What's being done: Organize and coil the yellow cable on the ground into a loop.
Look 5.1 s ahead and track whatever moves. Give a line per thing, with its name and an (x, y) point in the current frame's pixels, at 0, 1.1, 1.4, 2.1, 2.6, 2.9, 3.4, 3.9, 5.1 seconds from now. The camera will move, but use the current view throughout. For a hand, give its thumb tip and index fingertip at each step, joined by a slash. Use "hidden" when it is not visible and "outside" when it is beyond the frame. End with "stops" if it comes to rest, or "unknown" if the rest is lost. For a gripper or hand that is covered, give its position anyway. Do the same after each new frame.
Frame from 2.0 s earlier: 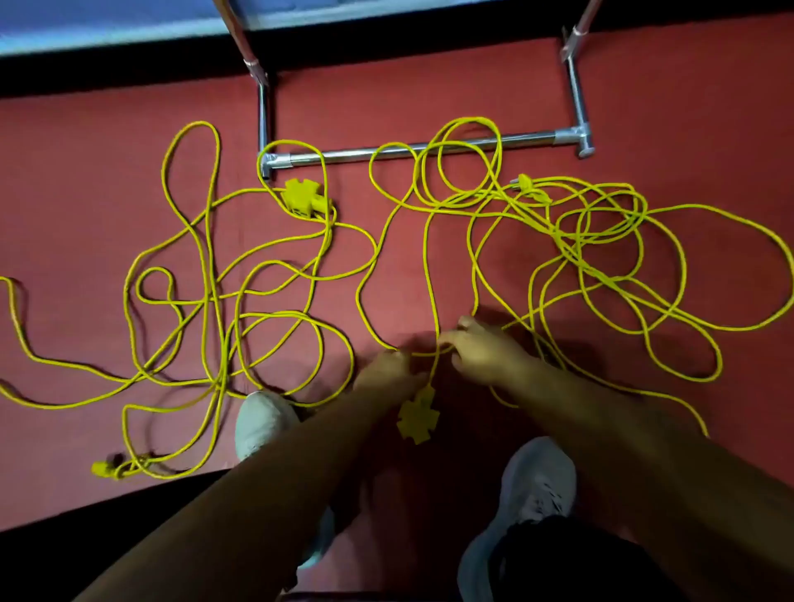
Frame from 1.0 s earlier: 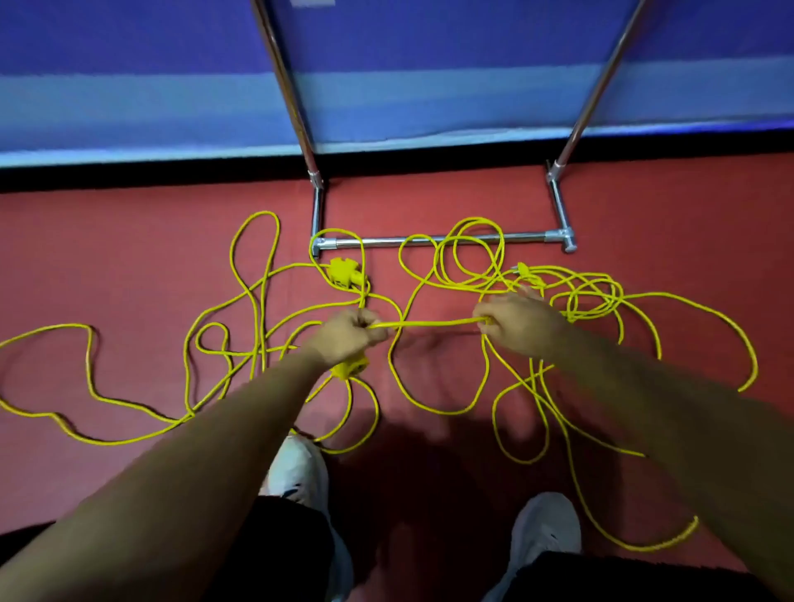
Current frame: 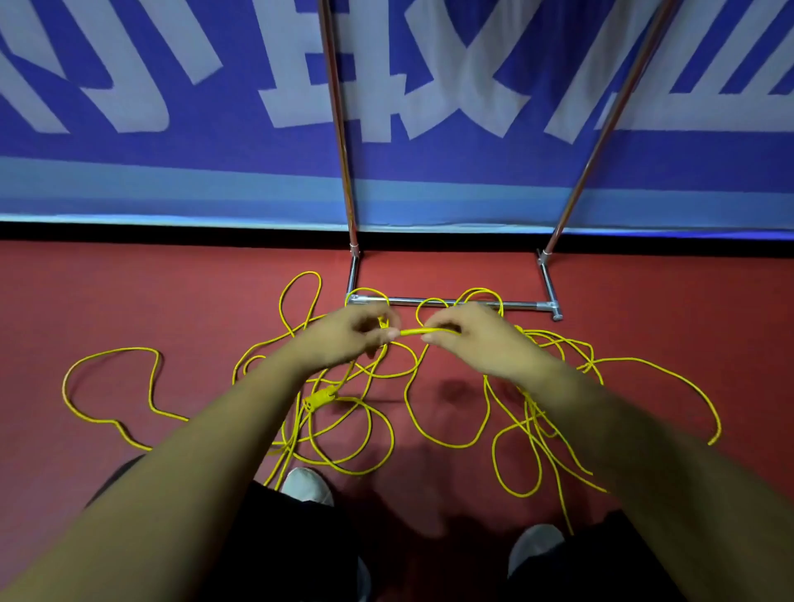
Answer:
yellow extension cable: (416, 333) (436, 377) (447, 362) (442, 343) (423, 338) (433, 348) (401, 364) (383, 356) (384, 369)
left hand: (395, 334)/(393, 336) (365, 299)/(351, 305) (313, 291)/(305, 288) (328, 265)/(333, 290) (395, 327)/(393, 318) (393, 294)/(390, 317) (355, 275)/(363, 295) (358, 294)/(352, 265) (335, 270)/(333, 294)
right hand: (425, 334)/(427, 342) (435, 349)/(450, 362) (456, 347)/(476, 354) (456, 342)/(434, 323) (433, 291)/(433, 287) (464, 276)/(457, 284) (401, 337)/(404, 344) (391, 323)/(389, 324) (444, 353)/(453, 363)

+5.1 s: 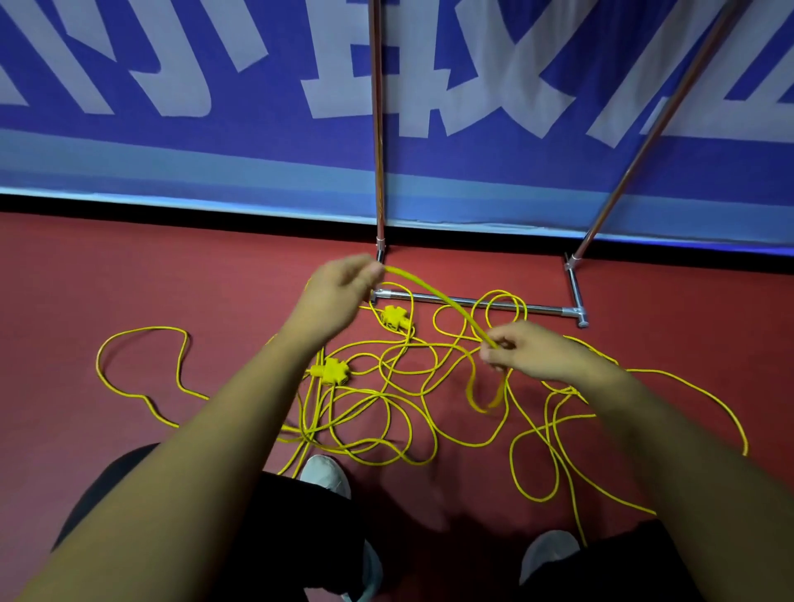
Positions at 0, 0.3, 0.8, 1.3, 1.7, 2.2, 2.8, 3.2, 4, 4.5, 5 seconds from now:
yellow extension cable: (422, 366) (411, 374) (398, 385) (406, 378) (404, 382) (397, 391) (394, 383) (383, 390) (387, 399) stops
left hand: (382, 266)/(379, 290) (270, 231)/(278, 224) (398, 238)/(391, 276) (424, 269)/(426, 261) (386, 231)/(389, 249) (449, 291)/(435, 312) (418, 264)/(420, 266) (341, 200)/(343, 225) (378, 218)/(384, 246) (454, 298)/(433, 315) (384, 247)/(385, 227)
right hand: (480, 354)/(489, 365) (510, 345)/(522, 360) (450, 290)/(464, 301) (460, 316)/(459, 324) (488, 316)/(499, 327) (446, 298)/(439, 301) (444, 322)/(442, 318) (499, 352)/(506, 357) (482, 343)/(487, 345) (454, 306)/(446, 306) (472, 322)/(475, 317)

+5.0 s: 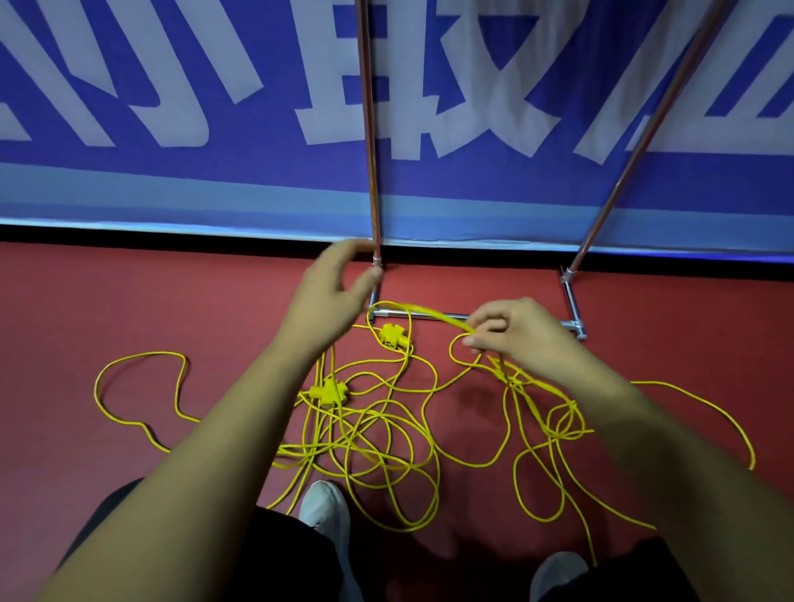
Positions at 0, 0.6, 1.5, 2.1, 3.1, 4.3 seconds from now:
yellow extension cable: (385, 422) (379, 434) (381, 436) (386, 435) (388, 441) (393, 440)
left hand: (376, 272)/(377, 252) (328, 239)/(345, 254) (357, 265)/(359, 247) (447, 304)/(438, 333) (375, 258)/(375, 286) (426, 297)/(433, 294)
right hand: (466, 343)/(468, 337) (505, 374)/(510, 381) (493, 353)/(500, 366) (452, 333)/(452, 341) (515, 394)/(514, 397) (437, 325)/(433, 331)

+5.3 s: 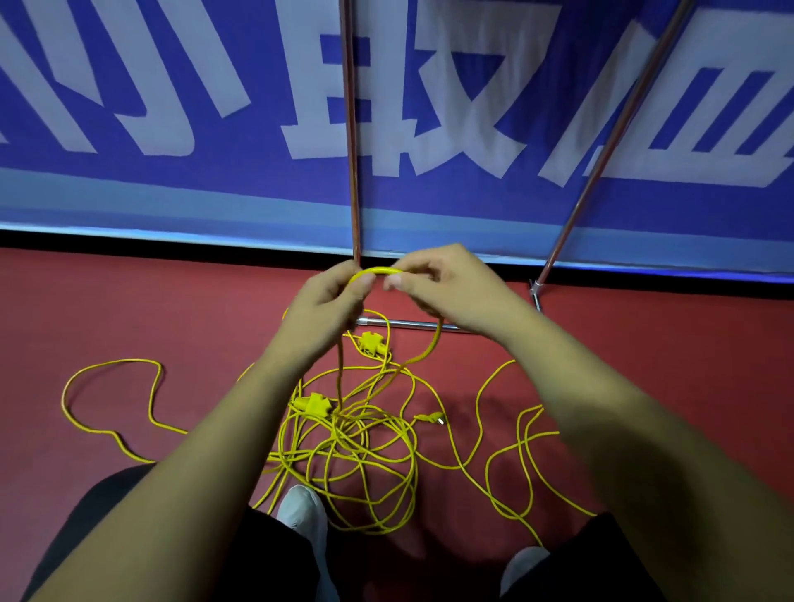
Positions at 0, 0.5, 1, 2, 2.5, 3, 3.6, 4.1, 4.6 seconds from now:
yellow extension cable: (354, 441) (354, 448) (360, 454) (311, 504) (334, 527) (347, 512) (344, 529) (345, 500) (346, 516)
left hand: (372, 274)/(378, 296) (325, 248)/(322, 278) (394, 291)/(403, 296) (246, 55)/(259, 103) (278, 123)/(269, 71) (336, 122)/(342, 171) (408, 134)/(428, 182) (318, 114)/(320, 171) (433, 176)/(426, 225)
right hand: (389, 277)/(391, 293) (446, 349)/(442, 359) (402, 272)/(410, 290) (373, 307)/(367, 316) (433, 153)/(409, 169) (441, 306)/(447, 329) (409, 158)/(405, 187) (481, 369)/(474, 374) (439, 192)/(436, 200)

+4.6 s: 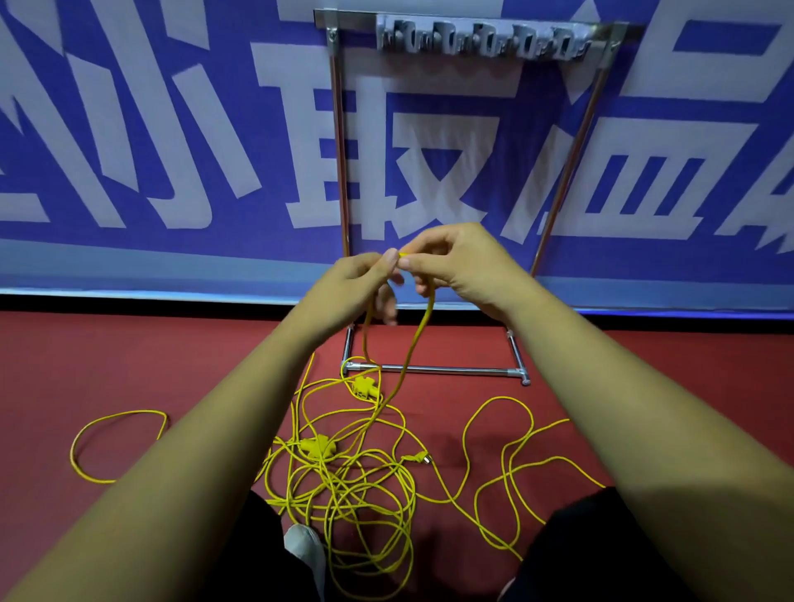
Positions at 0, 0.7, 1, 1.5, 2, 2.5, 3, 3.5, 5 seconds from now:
left hand: (398, 252)/(396, 281) (311, 269)/(323, 281) (367, 253)/(383, 257) (328, 249)/(327, 280) (376, 258)/(388, 277) (307, 224)/(320, 260) (389, 278)/(376, 314) (325, 280)/(331, 282) (379, 278)/(369, 310)
right hand: (402, 261)/(402, 266) (452, 275)/(446, 288) (390, 265)/(389, 279) (450, 424)/(449, 428) (385, 285)/(381, 301) (454, 412)/(451, 422) (388, 299)/(400, 314) (439, 382)/(437, 382) (400, 311)/(412, 322)

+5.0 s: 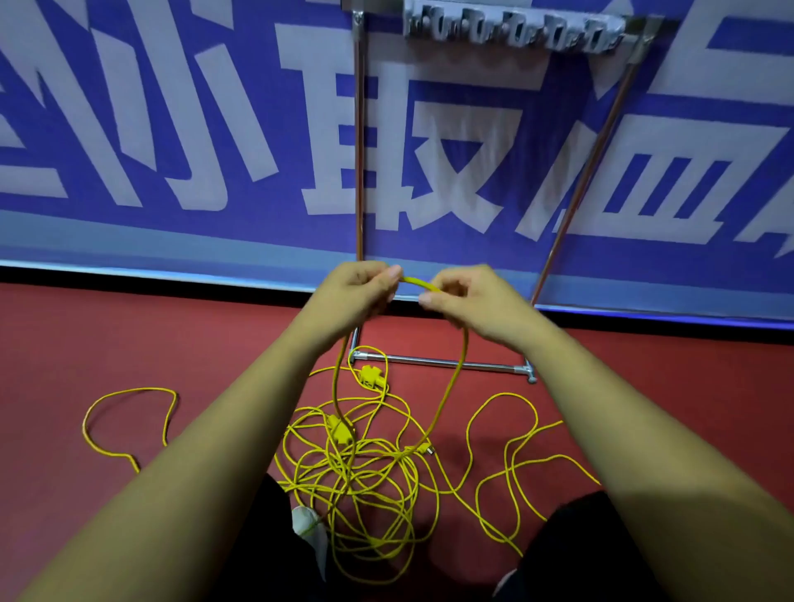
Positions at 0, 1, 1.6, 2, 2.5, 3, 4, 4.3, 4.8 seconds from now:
yellow extension cable: (354, 465) (355, 468) (359, 460) (359, 467) (367, 467) (374, 468) (382, 460) (392, 451) (394, 436)
left hand: (402, 265)/(390, 297) (375, 242)/(370, 275) (377, 248)/(387, 258) (336, 211)/(330, 241) (374, 318)/(358, 294) (427, 343)/(426, 348) (417, 337)/(425, 356) (392, 321)/(397, 324) (436, 366)/(443, 367)
right hand: (420, 299)/(432, 311) (424, 356)/(430, 361) (409, 251)/(398, 253) (468, 404)/(471, 415) (464, 327)/(470, 331) (448, 330)/(445, 326) (439, 334)/(431, 334) (423, 403)/(418, 396) (455, 314)/(446, 319)

